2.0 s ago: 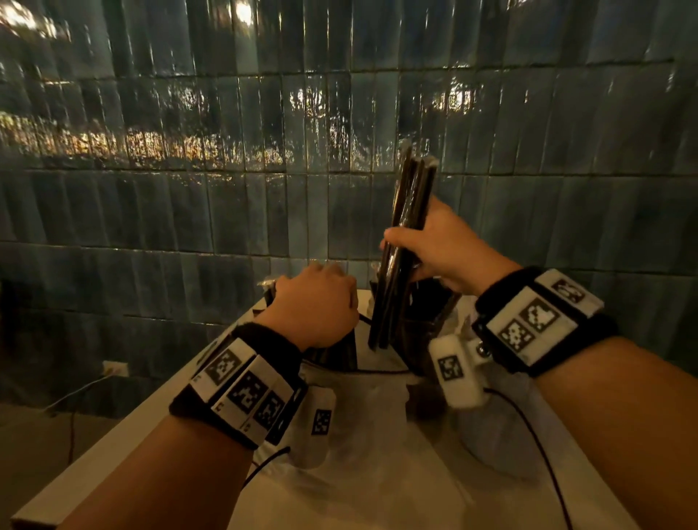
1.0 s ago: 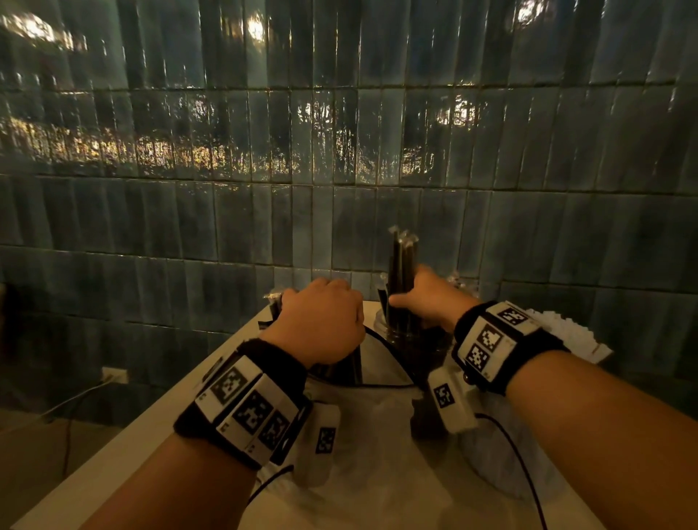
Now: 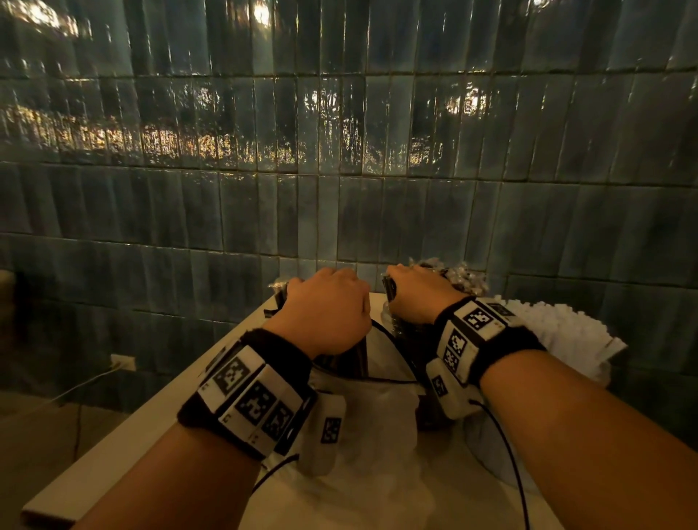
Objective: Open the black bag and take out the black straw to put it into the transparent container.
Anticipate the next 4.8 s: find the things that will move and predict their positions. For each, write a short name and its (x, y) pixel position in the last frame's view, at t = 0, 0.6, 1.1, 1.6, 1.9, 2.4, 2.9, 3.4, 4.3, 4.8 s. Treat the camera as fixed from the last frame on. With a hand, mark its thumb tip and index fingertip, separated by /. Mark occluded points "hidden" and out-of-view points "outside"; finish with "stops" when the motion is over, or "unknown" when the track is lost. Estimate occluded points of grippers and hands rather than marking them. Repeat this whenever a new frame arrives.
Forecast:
bunch of wrapped black straws: hidden hidden hidden hidden (364, 337) (366, 346) (377, 343) (398, 319) (426, 262) (418, 281)
bunch of wrapped black straws: (345, 363) (344, 359) (329, 357) (328, 361) (326, 362) (327, 364) (327, 363) (332, 363) stops
left hand: (369, 310)/(365, 310) (367, 308)/(363, 310) (373, 312)/(370, 283) (377, 314)/(373, 285) (381, 329)/(372, 278) (380, 347)/(380, 273) (356, 322)/(370, 291) (359, 326)/(375, 294) (357, 325)/(379, 294) (361, 327)/(384, 292)
right hand: (388, 301)/(390, 283) (386, 297)/(379, 243) (337, 359)/(347, 279) (335, 352)/(343, 315) (340, 351)/(346, 311) (339, 375)/(335, 349) (353, 378)/(356, 359) (370, 335)/(373, 318) (401, 247)/(414, 231) (391, 246)/(450, 196)

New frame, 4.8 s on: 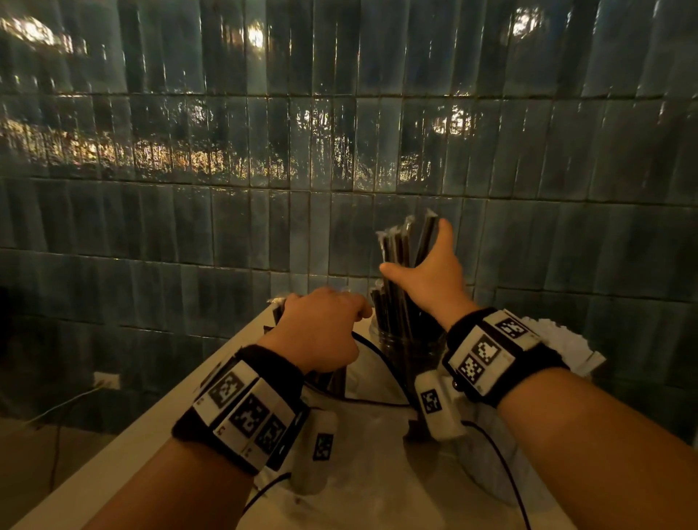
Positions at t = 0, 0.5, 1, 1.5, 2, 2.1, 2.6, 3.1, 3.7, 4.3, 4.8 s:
white plastic bag with black trim: (356, 450) (349, 447) (354, 449) (348, 448) (349, 450) (350, 450) (350, 451) (348, 454) (339, 453) (321, 447) (323, 440)
bunch of wrapped black straws: (408, 297) (395, 307) (398, 340) hidden hidden hidden hidden hidden hidden hidden hidden
bunch of wrapped black straws: (328, 381) (324, 383) (326, 384) (323, 384) (324, 383) (325, 383) (326, 383) (324, 384) (316, 376) (306, 361) (308, 359)
left hand: (353, 343)/(375, 309) (348, 343)/(370, 308) (349, 343)/(373, 311) (344, 345)/(369, 309) (345, 345)/(369, 310) (347, 346)/(370, 309) (347, 346)/(370, 310) (345, 346)/(369, 313) (341, 345)/(358, 311) (347, 339)/(357, 291) (348, 348)/(357, 282)
right hand: (382, 263)/(438, 215) (361, 267)/(385, 217) (354, 309)/(376, 274) (371, 294)/(387, 271) (367, 307)/(385, 291) (367, 310)/(384, 292) (379, 302)/(386, 309) (367, 309)/(360, 292) (336, 373)/(347, 307) (310, 374)/(322, 330) (323, 370)/(322, 341)

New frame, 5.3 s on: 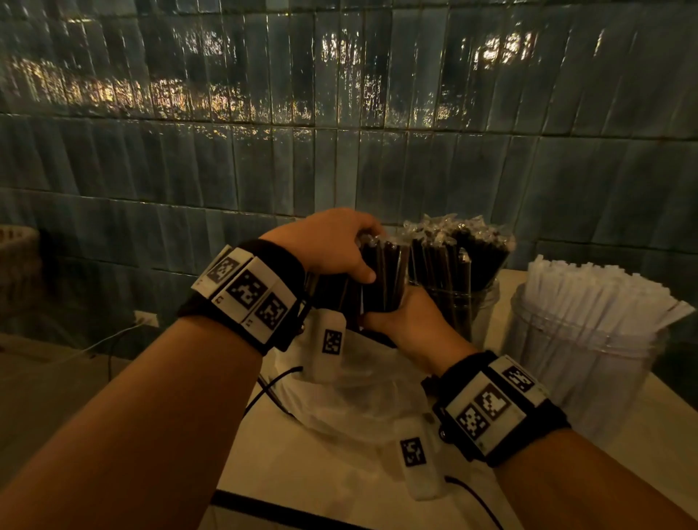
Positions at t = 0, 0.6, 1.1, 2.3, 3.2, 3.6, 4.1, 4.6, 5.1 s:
white plastic bag with black trim: (349, 380) (354, 386) (361, 382) (367, 378) stops
bunch of wrapped black straws: (383, 291) (386, 300) (420, 258) (448, 229) (440, 263) hidden hidden hidden hidden
bunch of wrapped black straws: (336, 295) (338, 295) (356, 301) stops
left hand: (373, 276)/(386, 238) (371, 262)/(378, 255) (391, 268)/(382, 261) stops
right hand: (355, 317)/(353, 291) (355, 330)/(355, 308) (387, 267)/(395, 267) (414, 219)/(427, 211) (426, 210)/(431, 184) (413, 224)/(421, 194) (420, 223)/(429, 233) (415, 232)/(420, 233) (406, 226)/(422, 212)

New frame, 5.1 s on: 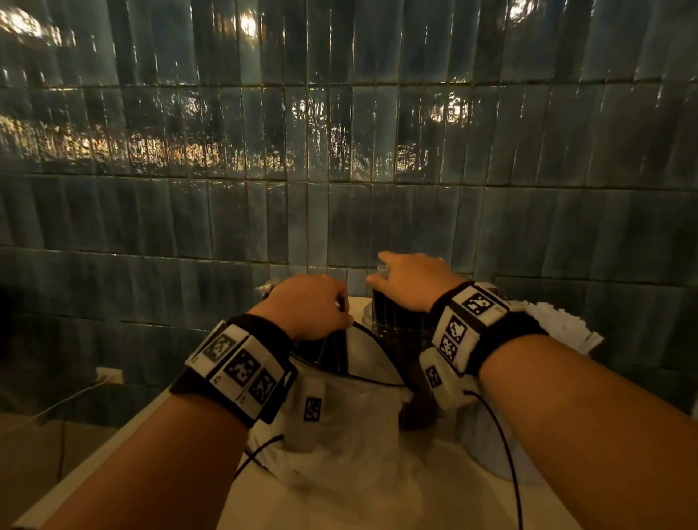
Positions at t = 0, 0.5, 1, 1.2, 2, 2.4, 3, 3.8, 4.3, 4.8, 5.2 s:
bunch of wrapped black straws: hidden hidden hidden (331, 345) (359, 328) (352, 337) (400, 244) (404, 268) (390, 287) (391, 318) hidden
bunch of wrapped black straws: (325, 352) (321, 350) (313, 345) (306, 346) (308, 348) (313, 349) stops
left hand: (356, 317)/(348, 310) (352, 318)/(348, 313) (354, 315)/(346, 309) (349, 319)/(348, 302) (337, 316)/(347, 293) (333, 307)/(346, 300) (336, 304)/(351, 284) stops
right hand: (367, 276)/(382, 262) (341, 325)/(333, 291) (306, 353)/(328, 304) (302, 354)/(315, 319) (339, 332)/(338, 304) (330, 370)/(333, 359) (376, 235)/(381, 218) (384, 256)/(380, 240) (378, 238)/(410, 205) (370, 272)/(375, 255) (373, 281)/(371, 282)

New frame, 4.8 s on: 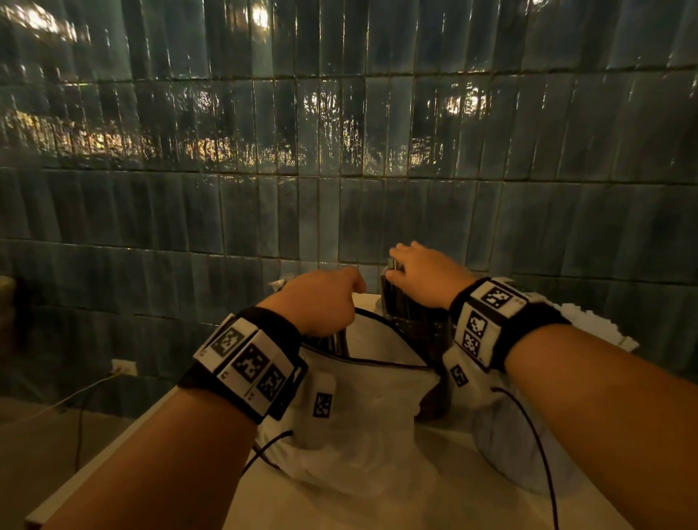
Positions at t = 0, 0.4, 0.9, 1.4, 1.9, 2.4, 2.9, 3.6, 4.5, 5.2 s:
white plastic bag with black trim: (349, 421) (347, 419) (347, 421) (350, 434) (337, 428) (330, 396) (323, 380) (342, 403) (320, 405) (326, 396)
bunch of wrapped black straws: hidden hidden hidden hidden (350, 338) (351, 287) (350, 304) (388, 294) (405, 329) (446, 228)
bunch of wrapped black straws: (329, 343) (329, 345) (329, 345) (330, 356) (307, 341) (316, 300) (309, 303) (340, 368) (335, 458) (350, 465)
left hand: (348, 305)/(364, 287) (348, 304)/(365, 286) (346, 304)/(363, 287) (352, 307)/(365, 284) (366, 278)/(350, 235) (335, 340)/(332, 257) (326, 323)/(329, 291) (348, 389)/(359, 364) (360, 416)/(359, 416) (387, 359)/(403, 322)
right hand: (385, 269)/(389, 251) (387, 279)/(385, 279) (373, 305)/(382, 279) (335, 404)/(365, 292) (324, 377)/(326, 321) (327, 316)/(325, 263) (320, 326)/(321, 305) (355, 254)/(360, 231) (376, 277)/(379, 262) (418, 177)/(427, 153)

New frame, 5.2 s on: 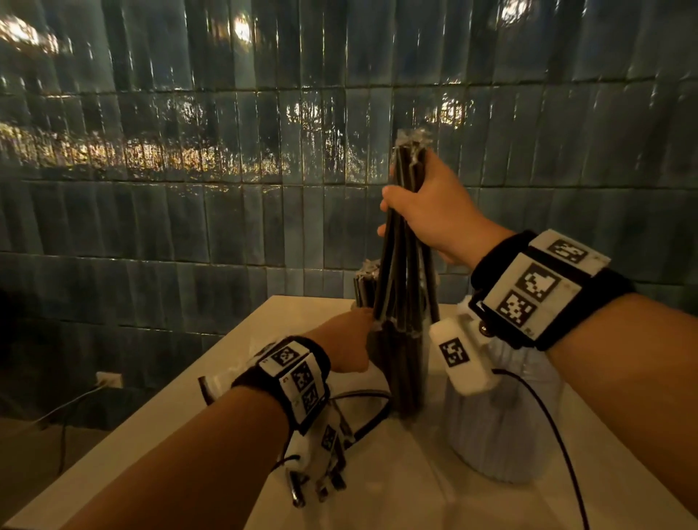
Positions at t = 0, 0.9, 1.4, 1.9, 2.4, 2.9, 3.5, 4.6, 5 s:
bunch of wrapped black straws: (408, 235) (398, 256) (397, 282) (390, 291) hidden hidden hidden hidden hidden
left hand: (362, 361)/(378, 325) (365, 360)/(389, 314) (371, 356)/(391, 321) (370, 357)/(391, 327) (378, 348)/(392, 331) (374, 351)/(388, 328) (383, 348)/(395, 331) (374, 359)/(390, 329) (368, 353)/(375, 333)
right hand: (381, 188)/(388, 165) (385, 205)/(396, 175) (378, 256)/(390, 230) (371, 230)/(376, 186) (368, 290)/(378, 298) (357, 273)/(365, 228) (364, 267)/(379, 290) (369, 273)/(379, 252) (359, 327)/(357, 311)

